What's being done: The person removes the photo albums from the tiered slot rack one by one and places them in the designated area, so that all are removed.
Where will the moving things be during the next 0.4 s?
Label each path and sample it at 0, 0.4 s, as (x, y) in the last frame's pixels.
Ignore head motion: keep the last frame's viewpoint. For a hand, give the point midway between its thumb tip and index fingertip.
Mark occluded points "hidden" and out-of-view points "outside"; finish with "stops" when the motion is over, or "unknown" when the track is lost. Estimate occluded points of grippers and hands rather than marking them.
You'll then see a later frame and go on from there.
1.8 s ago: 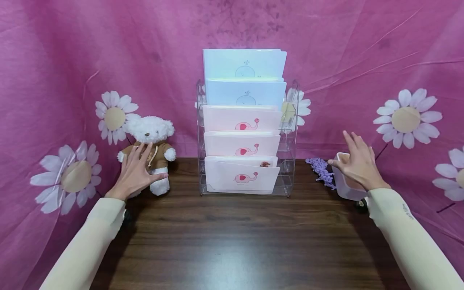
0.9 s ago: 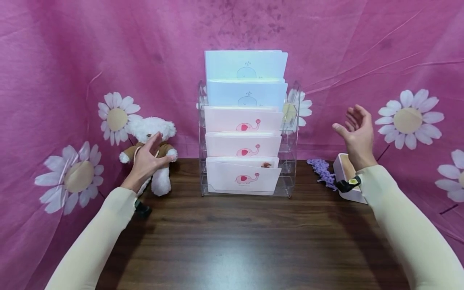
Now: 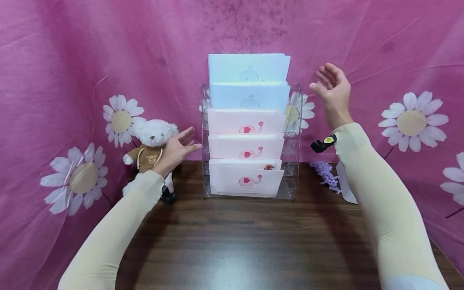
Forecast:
right hand: (324, 73) (309, 61)

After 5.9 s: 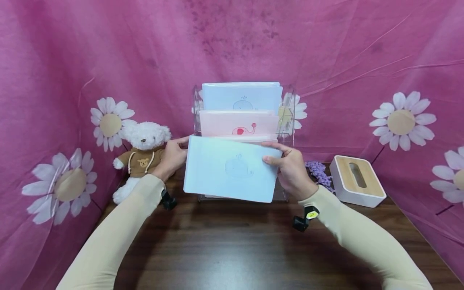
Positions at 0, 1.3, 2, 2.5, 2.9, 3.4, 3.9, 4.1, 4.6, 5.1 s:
light blue whale photo album: (233, 169) (213, 220) (206, 230) stops
right hand: (266, 150) (238, 197) (233, 209) (231, 209) (231, 210) (232, 208) (233, 197) (238, 183) (255, 147) (269, 116)

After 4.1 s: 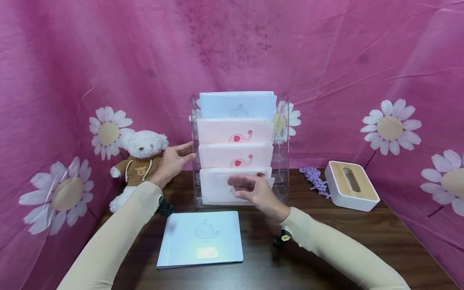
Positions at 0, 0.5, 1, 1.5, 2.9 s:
right hand: (236, 188) (252, 153) (264, 122) (278, 90) (265, 87)

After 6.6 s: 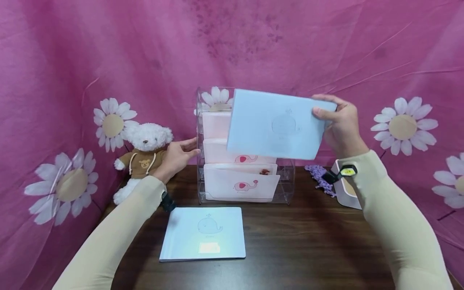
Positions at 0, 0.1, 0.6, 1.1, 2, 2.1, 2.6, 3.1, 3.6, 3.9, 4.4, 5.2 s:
light blue whale photo album: (278, 125) (281, 139) (286, 190) (291, 223) (282, 229) stops
right hand: (318, 101) (319, 113) (314, 164) (309, 194) (299, 205) (299, 205) (298, 206) (298, 209) (300, 205) (307, 192) (327, 160) (322, 93)

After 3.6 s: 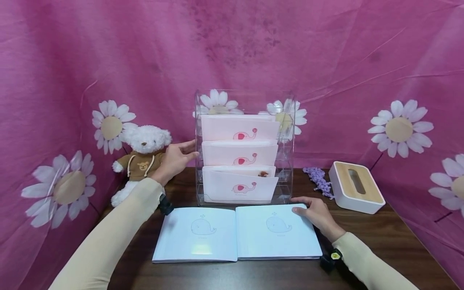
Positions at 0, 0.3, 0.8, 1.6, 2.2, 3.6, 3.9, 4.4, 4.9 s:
right hand: (298, 206) (305, 194) (324, 162) (319, 95) (292, 99) (264, 113) (261, 116) stops

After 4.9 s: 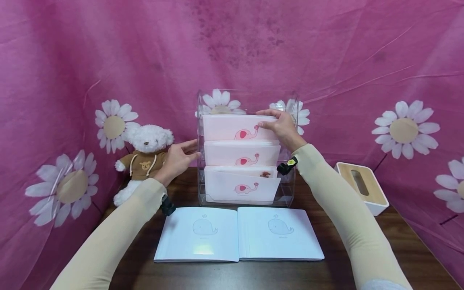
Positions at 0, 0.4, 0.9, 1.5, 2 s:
pink elephant photo album: (241, 132) (241, 132) (242, 131) (249, 121) (263, 109)
right hand: (262, 118) (263, 118) (264, 116) (275, 103) (293, 90)

